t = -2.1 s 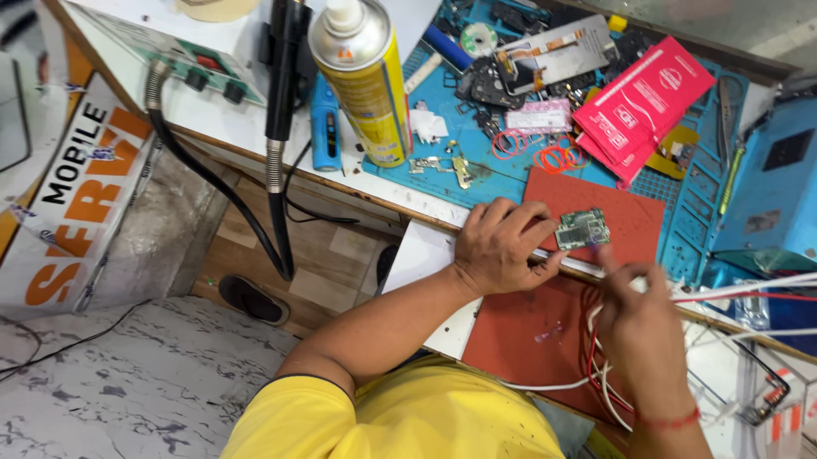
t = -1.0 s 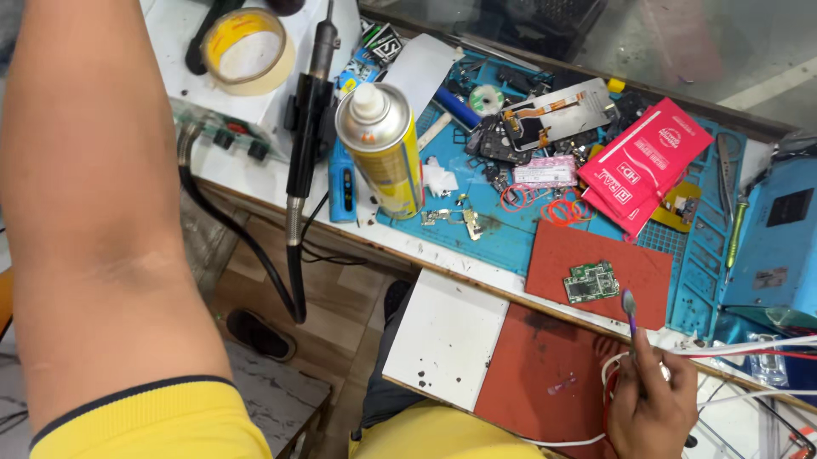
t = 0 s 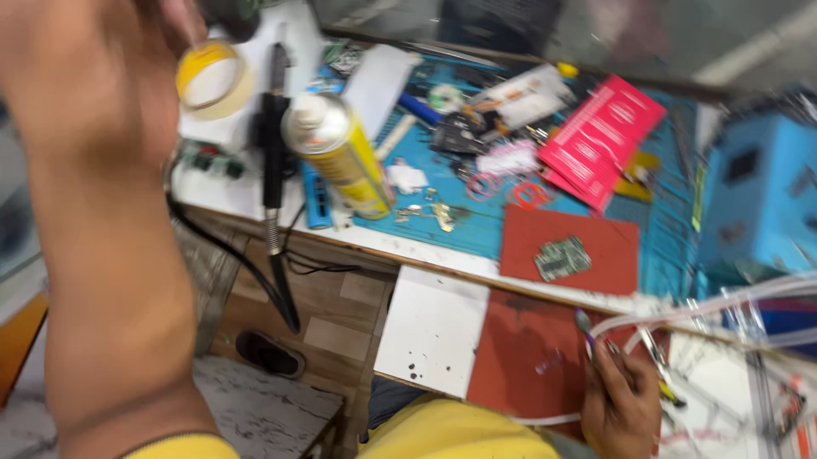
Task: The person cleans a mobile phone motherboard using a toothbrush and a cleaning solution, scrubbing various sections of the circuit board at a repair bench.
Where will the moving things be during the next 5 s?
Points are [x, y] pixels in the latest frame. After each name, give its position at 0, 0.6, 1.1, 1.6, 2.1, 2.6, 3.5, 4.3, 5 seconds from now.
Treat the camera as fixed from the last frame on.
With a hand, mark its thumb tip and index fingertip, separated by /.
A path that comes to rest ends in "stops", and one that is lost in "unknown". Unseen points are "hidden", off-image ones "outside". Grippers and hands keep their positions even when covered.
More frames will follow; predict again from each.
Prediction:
purple toothbrush: [591, 342] hidden hidden [617, 412] [674, 383] [574, 315] [553, 318] [571, 307] [551, 309]
green phone motherboard: [562, 259] [562, 259] [562, 259] [562, 259] [562, 259] [570, 289] [571, 287] [572, 279] [566, 276]
left hand: outside/[185, 8] outside/[724, 456] outside [590, 329]/[591, 320] [522, 312]/[526, 291] [545, 305]/[546, 273] [549, 303]/[544, 273] [550, 301]/[541, 270] [547, 298]/[533, 274]
right hand: [589, 366]/[596, 346] [484, 400]/[492, 367] [501, 401]/[513, 370] [608, 431]/[629, 418] [664, 411]/[685, 376] [576, 364]/[571, 305] [571, 356]/[562, 307] [577, 344]/[577, 297] [561, 339]/[564, 298]

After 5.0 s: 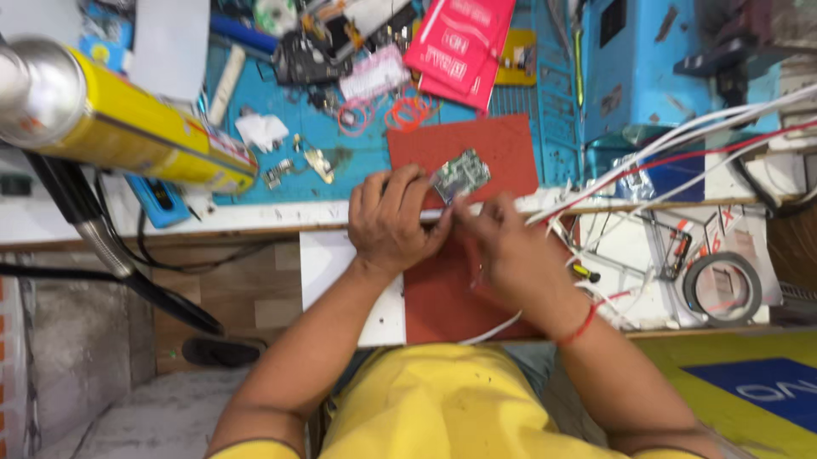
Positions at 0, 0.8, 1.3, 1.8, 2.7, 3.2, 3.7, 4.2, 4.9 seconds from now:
purple toothbrush: [462, 213] [498, 200] [493, 184] [492, 188] [496, 179] [483, 200] [499, 205] [484, 213] [476, 215]
left hand: [453, 204]/[430, 184] [455, 209]/[434, 190] [452, 206]/[430, 187] [455, 206]/[433, 181] [455, 209]/[433, 190] [457, 204]/[434, 187] [453, 203]/[430, 185] [451, 207]/[431, 186] [566, 392]/[538, 363]
right hand: [482, 238]/[470, 196] [499, 239]/[483, 195] [501, 234]/[480, 191] [498, 232]/[481, 188] [505, 226]/[485, 185] [502, 228]/[477, 188] [513, 232]/[493, 185] [505, 229]/[484, 190] [500, 243]/[476, 196]

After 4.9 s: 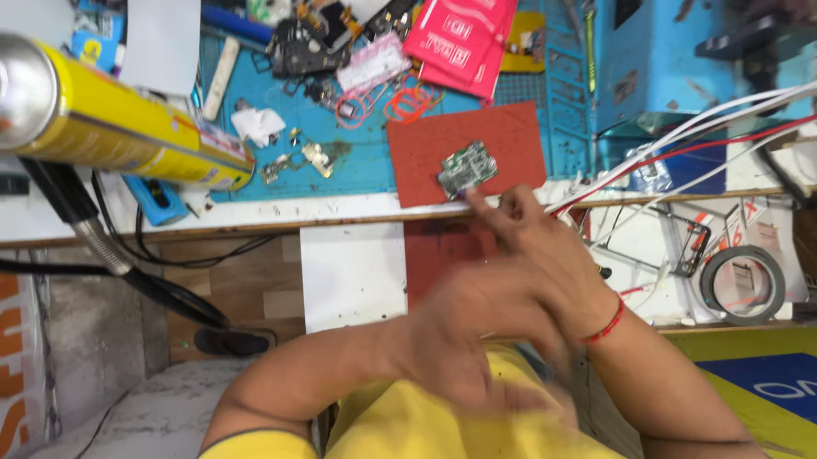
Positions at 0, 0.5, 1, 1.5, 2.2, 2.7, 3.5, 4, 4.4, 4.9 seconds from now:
purple toothbrush: [475, 199] [482, 180] [468, 182] [466, 174] [480, 190] [501, 178] [488, 179] [483, 181] [473, 151] [491, 168]
green phone motherboard: [467, 170] [467, 170] [467, 170] [467, 170] [473, 154] [469, 163] [459, 151] [458, 143] [454, 143] [459, 148]
left hand: [562, 383]/[533, 352] outside/[560, 458] [510, 327]/[512, 297] [453, 184]/[443, 102] [457, 189]/[446, 144] [455, 193]/[441, 152] [446, 186]/[433, 145] stops
right hand: [500, 228]/[475, 180] [509, 217]/[485, 175] [515, 214]/[479, 166] [506, 202]/[470, 156] [502, 215]/[483, 168] [506, 216]/[493, 164] [502, 222]/[482, 169] [499, 210]/[486, 163] [492, 208]/[477, 156] [502, 219]/[479, 167]

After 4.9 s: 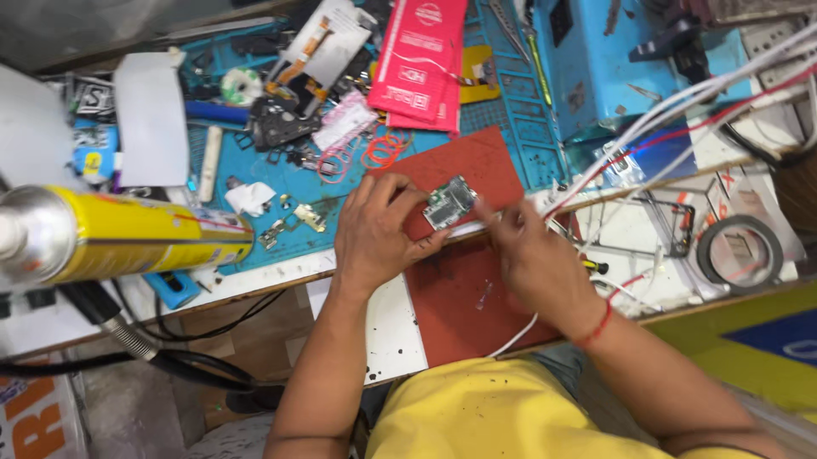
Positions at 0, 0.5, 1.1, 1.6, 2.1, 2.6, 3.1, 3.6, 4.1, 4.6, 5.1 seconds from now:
purple toothbrush: [484, 212] [470, 235] [491, 208] [480, 196] [482, 204] [473, 226] [451, 219] [462, 241] [465, 233] [462, 237] [476, 227]
left hand: [443, 235]/[425, 201] [439, 239]/[424, 200] [440, 235]/[422, 200] [440, 238]/[424, 202] [440, 235]/[422, 202] [439, 235]/[423, 202] [442, 236]/[421, 183] [440, 238]/[425, 199] stops
right hand: [503, 256]/[472, 213] [503, 257]/[465, 217] [509, 258]/[478, 216] [501, 246]/[470, 207] [501, 250]/[473, 212] [494, 254]/[466, 214] [478, 254]/[452, 207] [499, 259]/[466, 220] [503, 255]/[467, 220] [497, 257]/[460, 219] [500, 252]/[464, 214]

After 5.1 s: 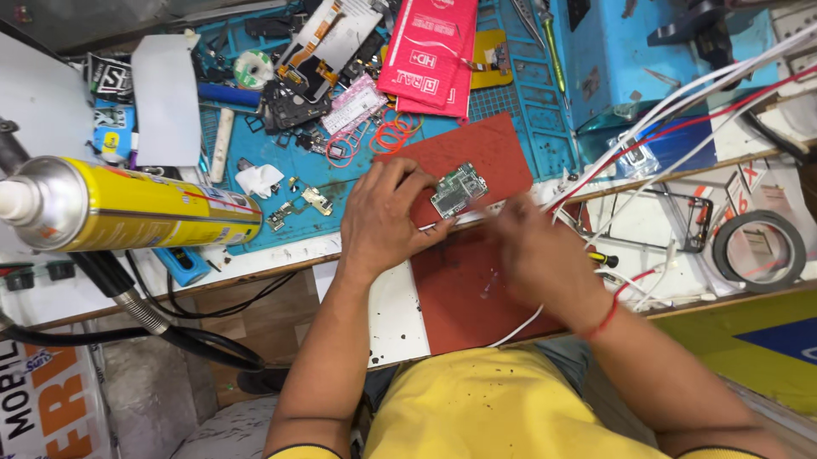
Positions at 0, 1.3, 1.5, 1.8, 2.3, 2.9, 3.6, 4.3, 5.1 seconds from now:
purple toothbrush: [485, 214] [498, 227] [498, 197] [492, 210] [491, 194] [455, 220] [458, 217] [460, 221] [482, 186]
right hand: [508, 240]/[474, 200] [517, 257]/[489, 208] [511, 252]/[484, 200] [508, 251]/[480, 198] [503, 239]/[477, 192] [497, 232]/[465, 196] [496, 229]/[471, 196] [497, 239]/[469, 200] [494, 240]/[472, 201]

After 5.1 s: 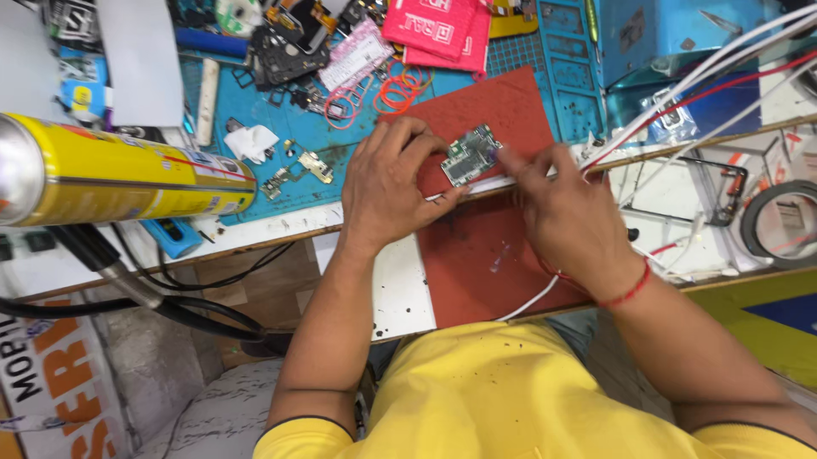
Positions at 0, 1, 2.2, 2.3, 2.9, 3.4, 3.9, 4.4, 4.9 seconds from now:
purple toothbrush: [503, 156] [508, 168] [425, 180] [447, 197] [458, 192] [443, 190] [437, 186] [435, 196] [460, 192]
left hand: [459, 192]/[440, 152] [471, 201]/[440, 151] [422, 221]/[432, 186] [431, 226]/[443, 191] [434, 233]/[449, 182] [428, 217]/[441, 178] [430, 224]/[438, 191] [417, 226]/[437, 191] [428, 215]/[442, 183]
right hand: [514, 216]/[491, 172] [519, 206]/[509, 155] [498, 182]/[481, 129] [497, 179]/[481, 127] [496, 174]/[478, 122] [498, 164]/[475, 115] [504, 170]/[479, 122] [509, 168]/[481, 123] [506, 160]/[479, 116]

